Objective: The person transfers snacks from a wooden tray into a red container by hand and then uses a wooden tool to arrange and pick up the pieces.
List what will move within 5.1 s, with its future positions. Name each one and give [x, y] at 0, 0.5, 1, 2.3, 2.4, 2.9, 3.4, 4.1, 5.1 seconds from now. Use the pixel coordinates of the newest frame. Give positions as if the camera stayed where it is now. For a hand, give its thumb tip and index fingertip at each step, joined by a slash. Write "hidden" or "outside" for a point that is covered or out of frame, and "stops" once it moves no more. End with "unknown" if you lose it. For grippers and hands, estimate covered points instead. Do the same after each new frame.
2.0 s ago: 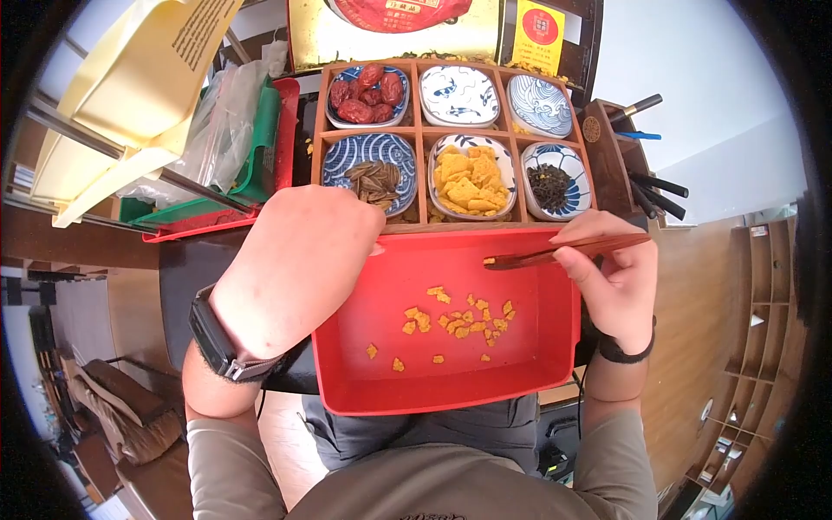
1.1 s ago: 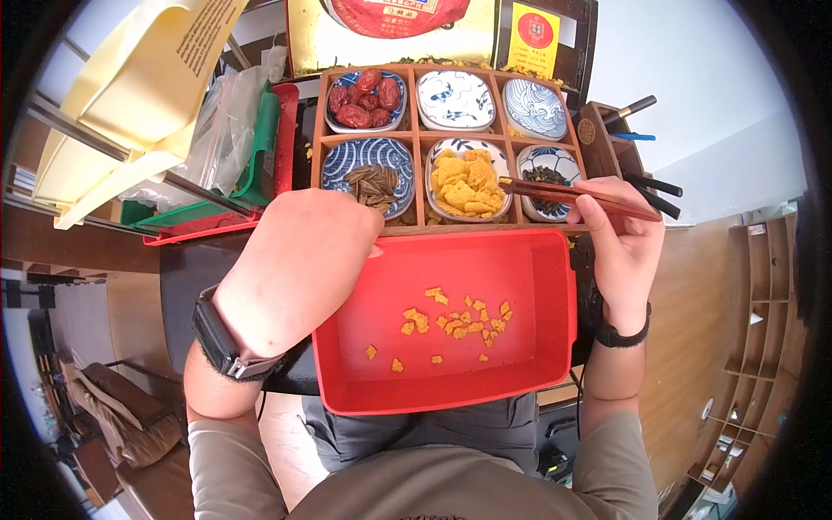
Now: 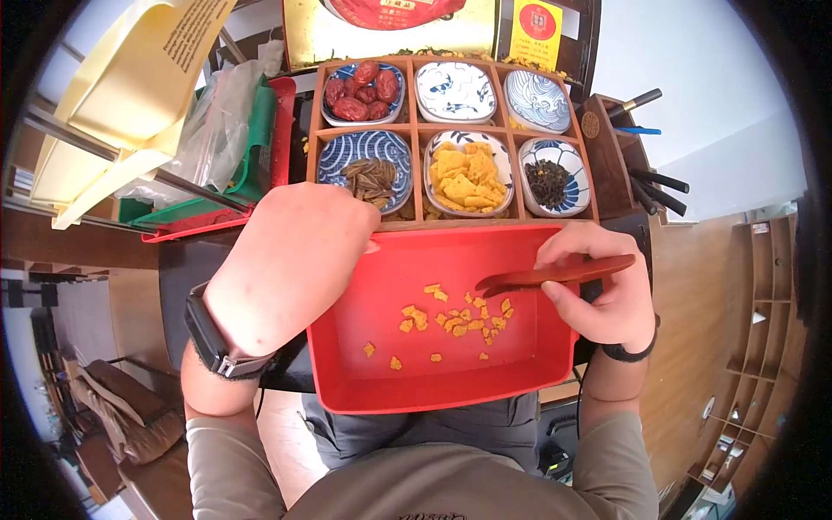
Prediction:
wooden tongs: [556, 274] [542, 297] [536, 310] [533, 315] [539, 318] [587, 263] [572, 236] [587, 296] [551, 312]
small yellow snack piece: [480, 302] [480, 302] [478, 302] [475, 301] [474, 304] [489, 241] hidden hidden hidden
right hand: [548, 288]/[548, 268] [529, 309]/[531, 295] [520, 320]/[522, 305] [518, 331]/[521, 312] [522, 333]/[526, 314] [573, 271]/[583, 249] [553, 245]/[560, 217] [563, 291]/[574, 287] [547, 314]/[543, 307]

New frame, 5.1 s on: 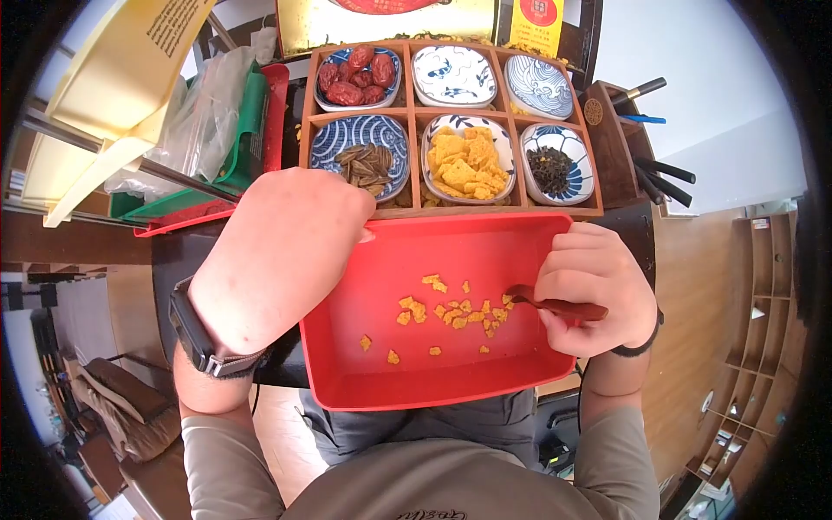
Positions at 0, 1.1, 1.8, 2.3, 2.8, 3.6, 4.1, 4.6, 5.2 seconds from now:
wooden tongs: [556, 304] [554, 292] [546, 297] [557, 285] [543, 290] [554, 286] [601, 206] [592, 200] [598, 250]
small yellow snack piece: [507, 299] [488, 296] [484, 290] [483, 288] [483, 290] [477, 290] [506, 187] [503, 173] hidden
right hand: [552, 307]/[548, 299] [545, 298]/[544, 282] [535, 303]/[543, 294] [547, 296]/[545, 279] [534, 301]/[533, 285] [539, 296]/[545, 282] [602, 215]/[601, 197] [587, 202]/[585, 185] [588, 251]/[594, 242]

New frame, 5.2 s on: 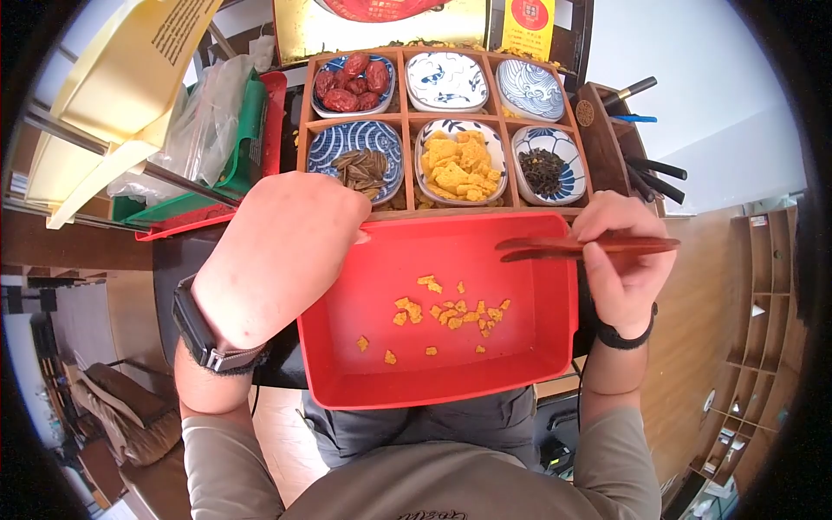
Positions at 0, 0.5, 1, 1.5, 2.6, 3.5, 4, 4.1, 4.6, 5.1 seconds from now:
wooden tongs: [588, 247] [558, 295] [547, 301] [543, 299] [593, 221] [591, 233] [532, 275] [528, 277] [521, 280] [520, 288]
small yellow snack piece: [504, 304] [504, 304] [503, 306] [497, 303] [497, 203] hidden hidden hidden hidden hidden
right hand: [578, 248]/[583, 239] [543, 302]/[552, 292] [536, 306]/[543, 300] [526, 304]/[540, 297] [587, 216]/[595, 212] [588, 235]/[597, 217] [523, 287]/[522, 268] [520, 291]/[518, 271] [510, 298]/[510, 277] [508, 303]/[516, 284]

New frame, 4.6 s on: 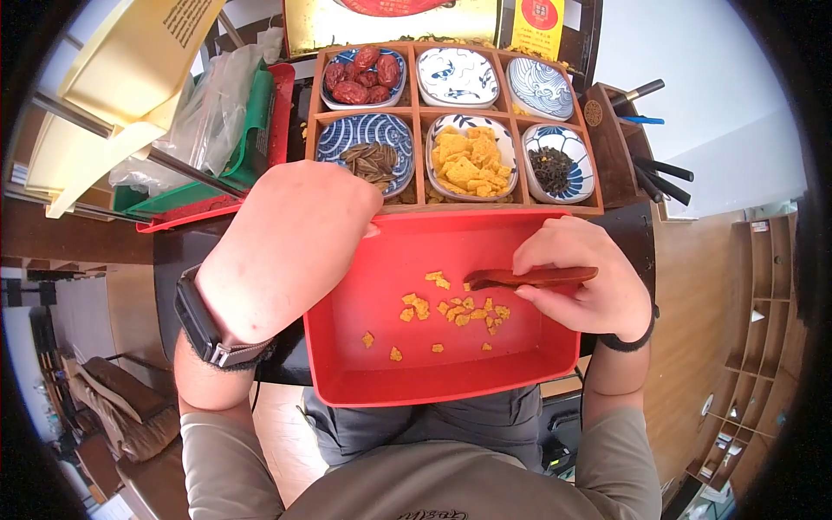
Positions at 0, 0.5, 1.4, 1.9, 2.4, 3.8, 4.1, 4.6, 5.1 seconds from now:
wooden tongs: [532, 277] [530, 285] [530, 291] [538, 294] [529, 297] [586, 192] [599, 200] [564, 284] [542, 297]
right hand: [520, 295]/[521, 273] [518, 300]/[527, 280] [513, 308]/[524, 287] [518, 315]/[532, 290] [513, 315]/[525, 293] [577, 200]/[584, 182] [597, 201]/[602, 188] [551, 295]/[555, 283] [533, 308]/[539, 294]

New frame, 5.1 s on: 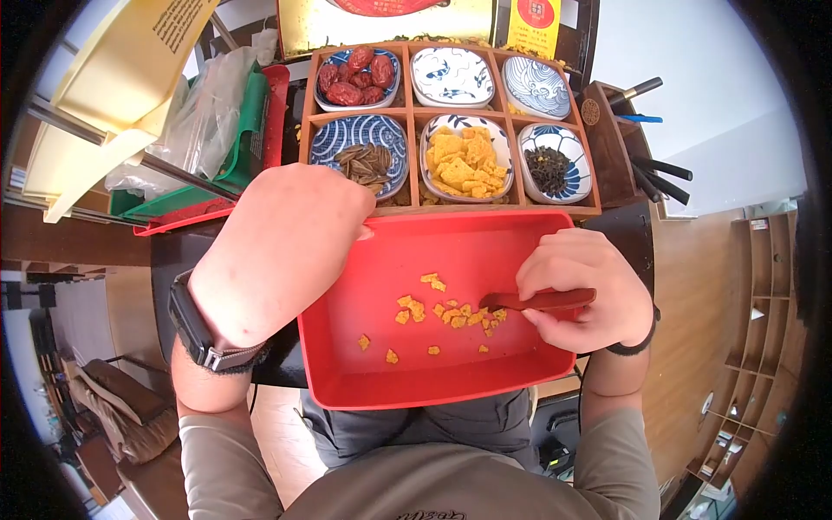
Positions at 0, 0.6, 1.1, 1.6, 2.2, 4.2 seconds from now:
wooden tongs: [538, 300] [539, 305] [566, 294] [596, 196] [591, 188] [519, 285]
small yellow snack piece: [484, 309] [485, 310] [476, 300] [503, 171] hidden hidden
right hand: [529, 311]/[535, 297] [521, 316]/[538, 303] [542, 304]/[561, 290] [593, 201]/[602, 186] [591, 196]/[597, 175] [515, 296]/[511, 280]

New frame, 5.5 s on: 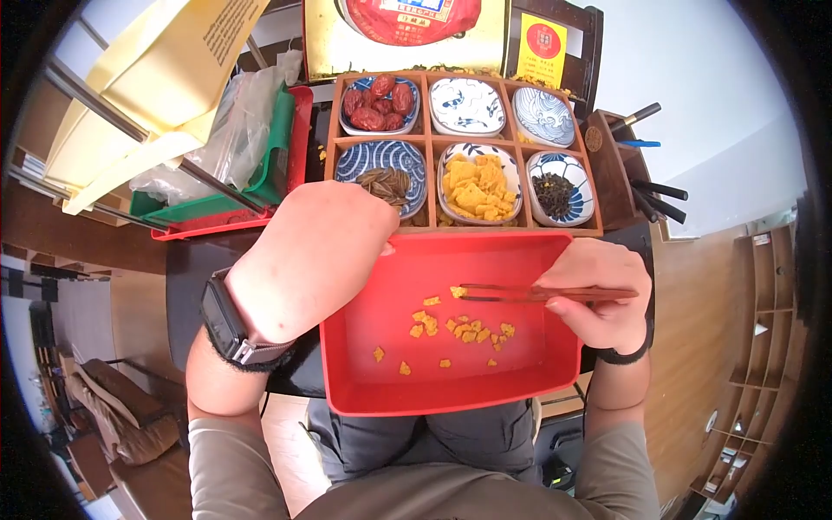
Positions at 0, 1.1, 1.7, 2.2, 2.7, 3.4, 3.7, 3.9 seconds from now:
wooden tongs: [549, 294] [562, 226] [519, 304] [501, 308] [497, 312] [499, 311] [491, 313] [500, 312]
right hand: [540, 302]/[544, 285] [559, 237]/[561, 217] [520, 321]/[512, 295] [505, 331]/[489, 300] [504, 332]/[490, 304] [508, 332]/[489, 303] [503, 335]/[481, 304] [509, 329]/[488, 303]

